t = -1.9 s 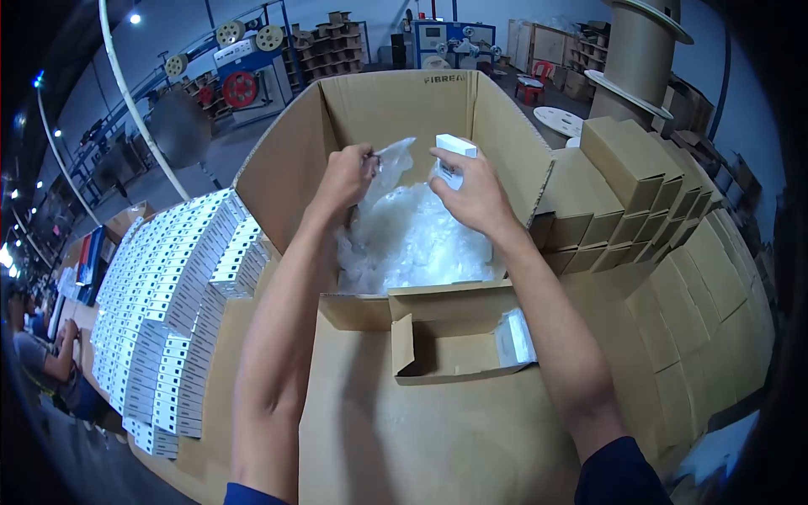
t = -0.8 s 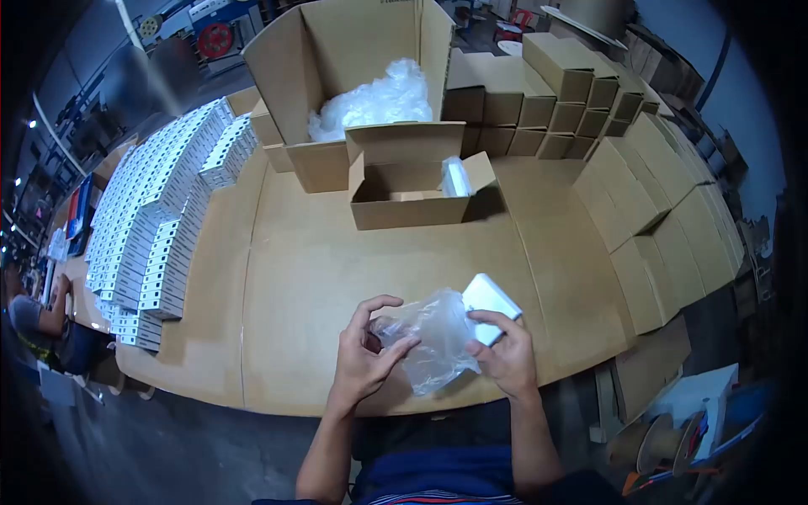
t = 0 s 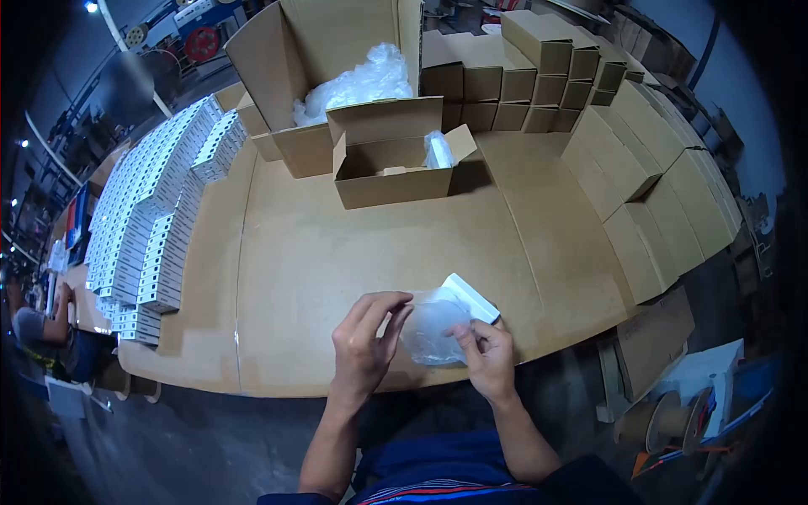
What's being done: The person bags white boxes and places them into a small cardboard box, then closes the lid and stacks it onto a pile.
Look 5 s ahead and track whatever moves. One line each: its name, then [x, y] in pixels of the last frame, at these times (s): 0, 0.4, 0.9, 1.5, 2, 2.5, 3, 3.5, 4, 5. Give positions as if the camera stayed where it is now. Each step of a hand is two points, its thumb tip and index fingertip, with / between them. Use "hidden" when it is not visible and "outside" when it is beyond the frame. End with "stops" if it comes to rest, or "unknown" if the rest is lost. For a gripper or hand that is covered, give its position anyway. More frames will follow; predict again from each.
small white box with logo: [468, 302] [468, 307] [468, 309] [487, 293] [488, 304] [514, 273] [502, 271] [500, 285] [500, 261] [492, 275]
clear plastic bag: [433, 330] [425, 338] [427, 332] [431, 290] [432, 309] [430, 336] [430, 335] [423, 339] stops
left hand: [407, 308]/[400, 296] [416, 312]/[407, 296] [410, 299]/[418, 267] [422, 324]/[410, 301] [442, 331]/[425, 295] [438, 347]/[428, 328] [436, 348]/[426, 328] [432, 340]/[420, 324] stops
right hand: [450, 331]/[449, 333] [446, 336]/[456, 332] [450, 343]/[457, 337] [465, 316]/[461, 320] [461, 329]/[462, 332] [525, 291]/[549, 271] [507, 292]/[529, 274] [508, 302]/[527, 289] [516, 288]/[496, 280] [507, 293]/[497, 292]

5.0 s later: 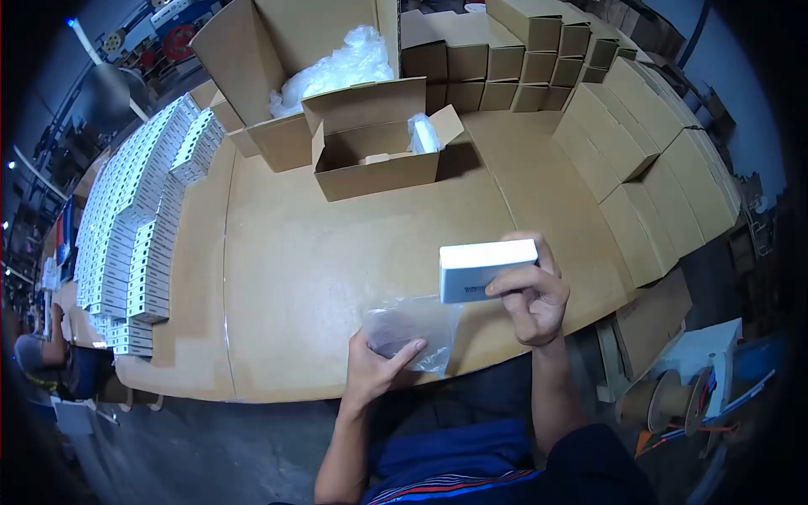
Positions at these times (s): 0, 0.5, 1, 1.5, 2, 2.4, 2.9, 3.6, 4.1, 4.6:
small white box with logo: [486, 270] [449, 278] [458, 277] [442, 312] [439, 316] [441, 315] [441, 316] [448, 308] [498, 261] [478, 271]
clear plastic bag: [413, 333] [408, 332] [409, 332] [394, 303] [402, 310] [401, 327] [399, 326] [400, 300] [413, 326] [408, 324]
left hand: [422, 343]/[409, 325] [419, 335]/[406, 321] [417, 334]/[406, 325] [380, 305]/[364, 292] [382, 294]/[375, 285] [383, 292]/[372, 265] [383, 281]/[385, 244] [426, 332]/[397, 287] [423, 348]/[397, 302] [415, 336]/[387, 294]
right hand: [504, 289]/[492, 290] [447, 310]/[449, 298] [456, 314]/[457, 294] [428, 325]/[438, 318] [425, 332]/[434, 325] [429, 331]/[438, 324] [430, 332]/[439, 326] [432, 325]/[442, 320] [515, 280]/[510, 282] [495, 290]/[486, 289]

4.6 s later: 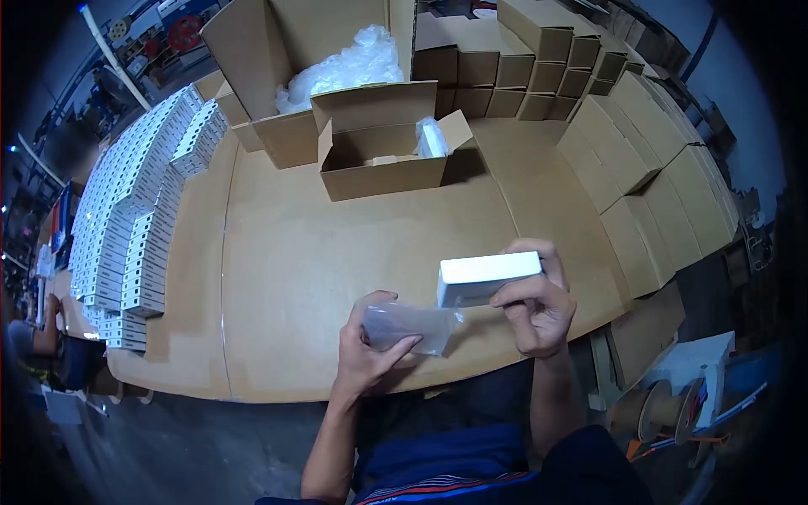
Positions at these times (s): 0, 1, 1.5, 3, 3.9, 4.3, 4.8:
small white box with logo: [487, 279] [425, 273] [448, 264] [442, 310] [443, 309] [485, 253] [424, 262]
clear plastic bag: [412, 328] [413, 334] [396, 326] [402, 316] [397, 301] [408, 312] [414, 318]
left hand: [419, 340]/[391, 298] [418, 334]/[398, 307] [404, 331]/[384, 309] [391, 276]/[382, 303] [419, 340]/[380, 282] [422, 345]/[388, 295] [419, 342]/[391, 298]
right hand: [503, 298]/[496, 297] [452, 282]/[439, 279] [435, 305]/[449, 276] [429, 331]/[436, 322] [430, 329]/[442, 319] [503, 269]/[506, 253] [454, 261]/[473, 242]

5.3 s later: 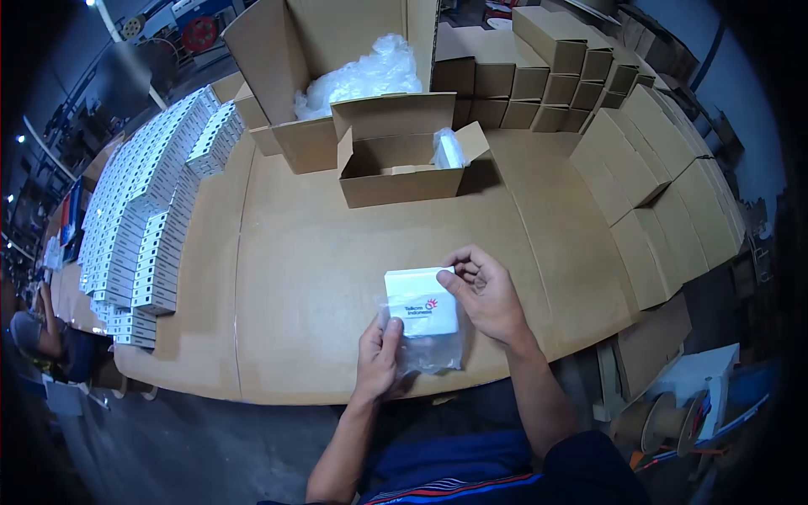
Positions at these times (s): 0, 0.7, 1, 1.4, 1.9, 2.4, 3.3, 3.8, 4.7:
small white box with logo: [420, 302] [428, 310] [433, 312] [436, 320] [426, 317] [434, 305] [416, 291] [441, 134] [438, 154]
clear plastic bag: [423, 333] [425, 306] [433, 308] [435, 317] [424, 314] [427, 304] [411, 292] [440, 131] [441, 153]
left hand: [396, 319]/[408, 304] [386, 314]/[396, 281] [403, 309]/[401, 272] [411, 310]/[421, 306] [380, 300]/[389, 315] [380, 308]/[361, 290] [406, 303]/[385, 268] [365, 217]/[351, 170] [373, 216]/[350, 171]
right hand: [442, 277]/[447, 263] [468, 305]/[466, 281] [444, 322]/[454, 282] [463, 310]/[458, 309] [442, 327]/[441, 304] [450, 320]/[451, 296] [456, 299]/[451, 288] [447, 147]/[452, 136] [437, 175]/[451, 151]

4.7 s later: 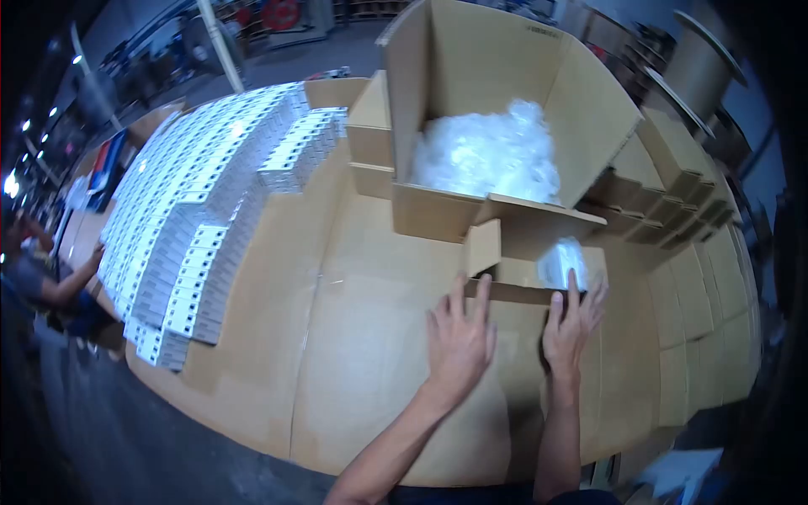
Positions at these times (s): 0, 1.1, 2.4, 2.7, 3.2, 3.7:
small white box with logo: hidden [201, 228] [591, 101] [590, 104] [582, 252] [569, 407]
clear plastic bag: hidden hidden [530, 127] [520, 101] [550, 269] [541, 426]
left hand: [490, 327]/[484, 277] [192, 242]/[186, 220] [530, 145]/[533, 139] [495, 92]/[486, 93] [502, 244]/[505, 254] [547, 406]/[536, 404]
right hand: [556, 295]/[573, 271] [233, 215]/[203, 173] [582, 112]/[575, 85] [556, 121]/[575, 89] [569, 286]/[562, 276] [560, 433]/[554, 422]

